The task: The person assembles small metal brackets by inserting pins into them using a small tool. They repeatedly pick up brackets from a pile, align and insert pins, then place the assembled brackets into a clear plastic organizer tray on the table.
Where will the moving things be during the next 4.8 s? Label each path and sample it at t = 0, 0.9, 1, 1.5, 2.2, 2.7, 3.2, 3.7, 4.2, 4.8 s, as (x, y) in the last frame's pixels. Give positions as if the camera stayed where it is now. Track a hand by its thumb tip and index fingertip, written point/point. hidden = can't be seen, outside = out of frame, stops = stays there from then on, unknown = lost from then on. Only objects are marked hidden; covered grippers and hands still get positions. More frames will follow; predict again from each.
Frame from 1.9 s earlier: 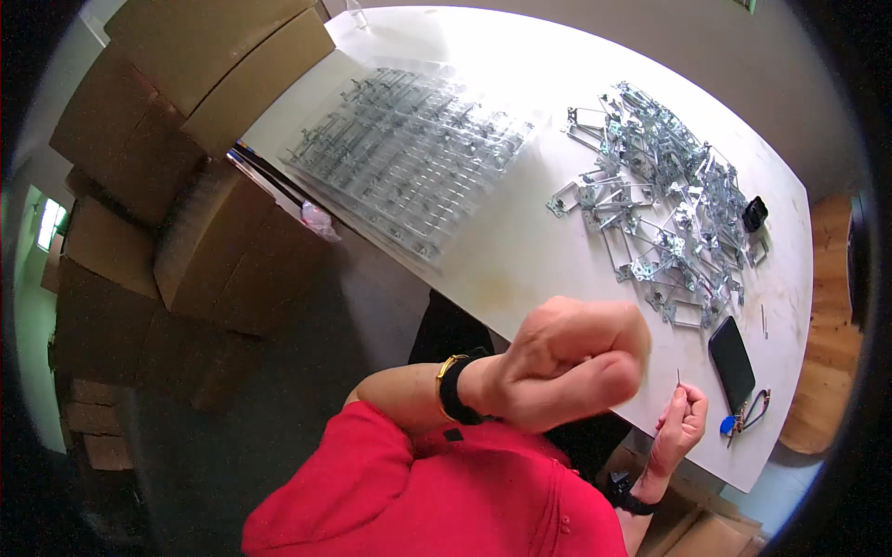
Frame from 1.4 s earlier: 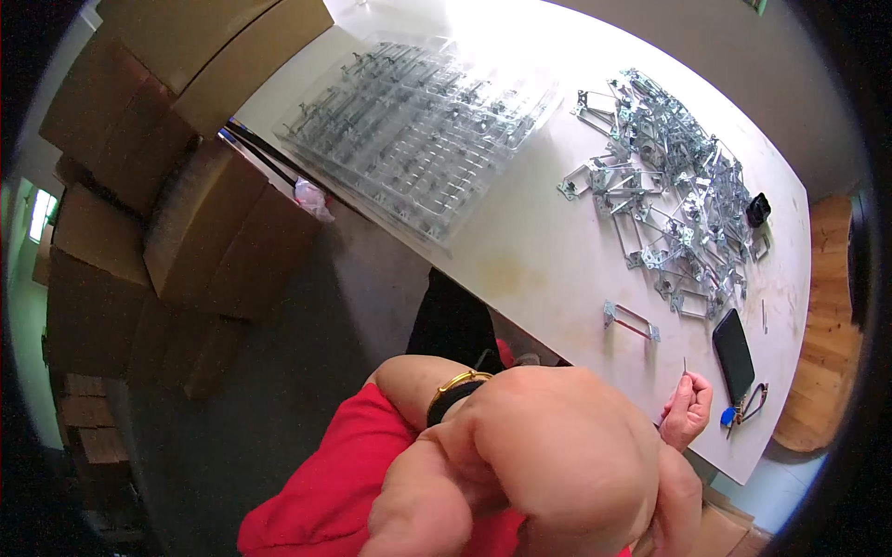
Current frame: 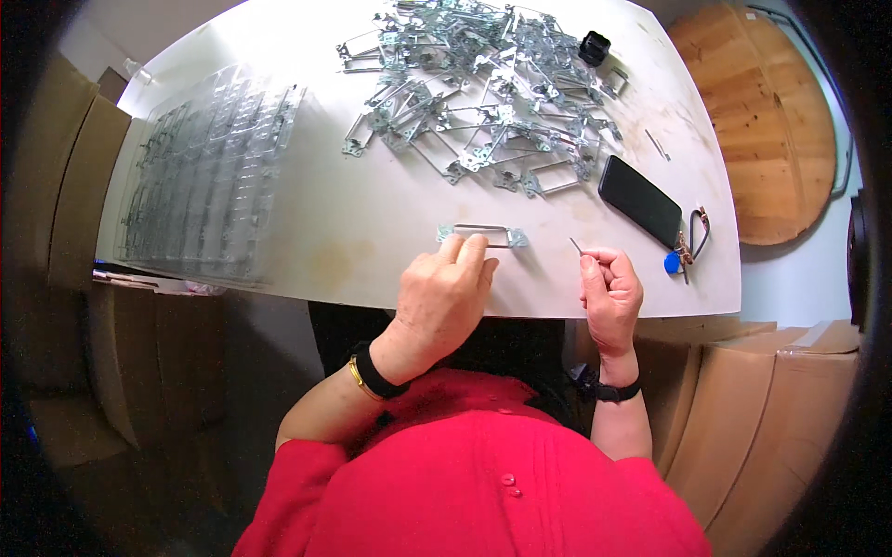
metal wire bracket with end plates: (482, 237) (471, 233) (473, 234) (487, 251) stops
thin metal pin tool: (577, 246) (571, 249) (571, 249) (572, 248) (562, 252) (522, 246) (521, 247) (519, 249) stops
left hand: (490, 264)/(484, 244) (471, 240)/(452, 243) (467, 240)/(451, 242) (469, 253)/(468, 237) (472, 248)/(468, 244) stops
right hand: (585, 259)/(585, 258) (579, 261)/(578, 259) (579, 262)/(578, 259) (580, 261)/(580, 258) (571, 264)/(571, 260) (531, 259)/(533, 250) (530, 257)/(531, 254) (528, 258)/(528, 256) (521, 263)/(524, 253) (521, 262)/(524, 249)

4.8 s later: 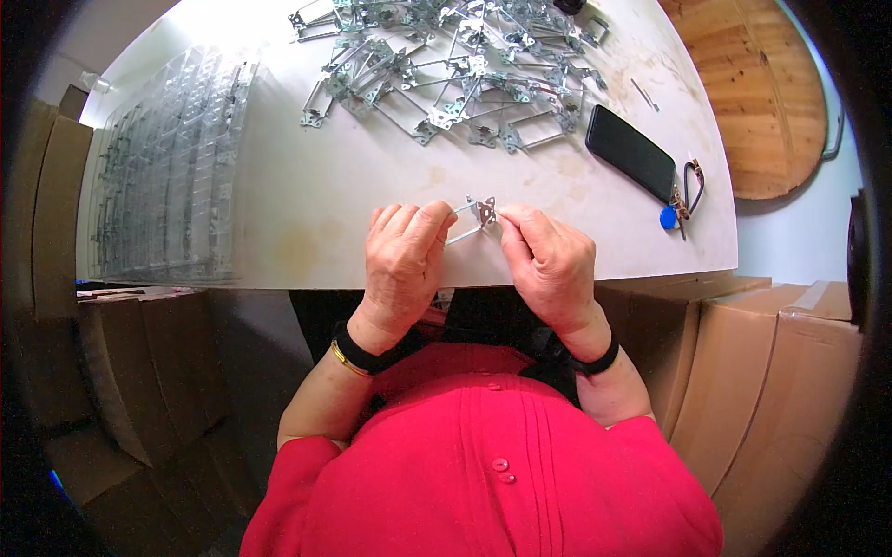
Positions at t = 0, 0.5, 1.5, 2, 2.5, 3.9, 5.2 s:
right hand: (505, 226)/(508, 211) (506, 224)/(507, 212) (507, 234)/(509, 226) (518, 232)/(519, 228) (515, 231)/(517, 227) (517, 232)/(513, 235) (518, 233)/(514, 237)

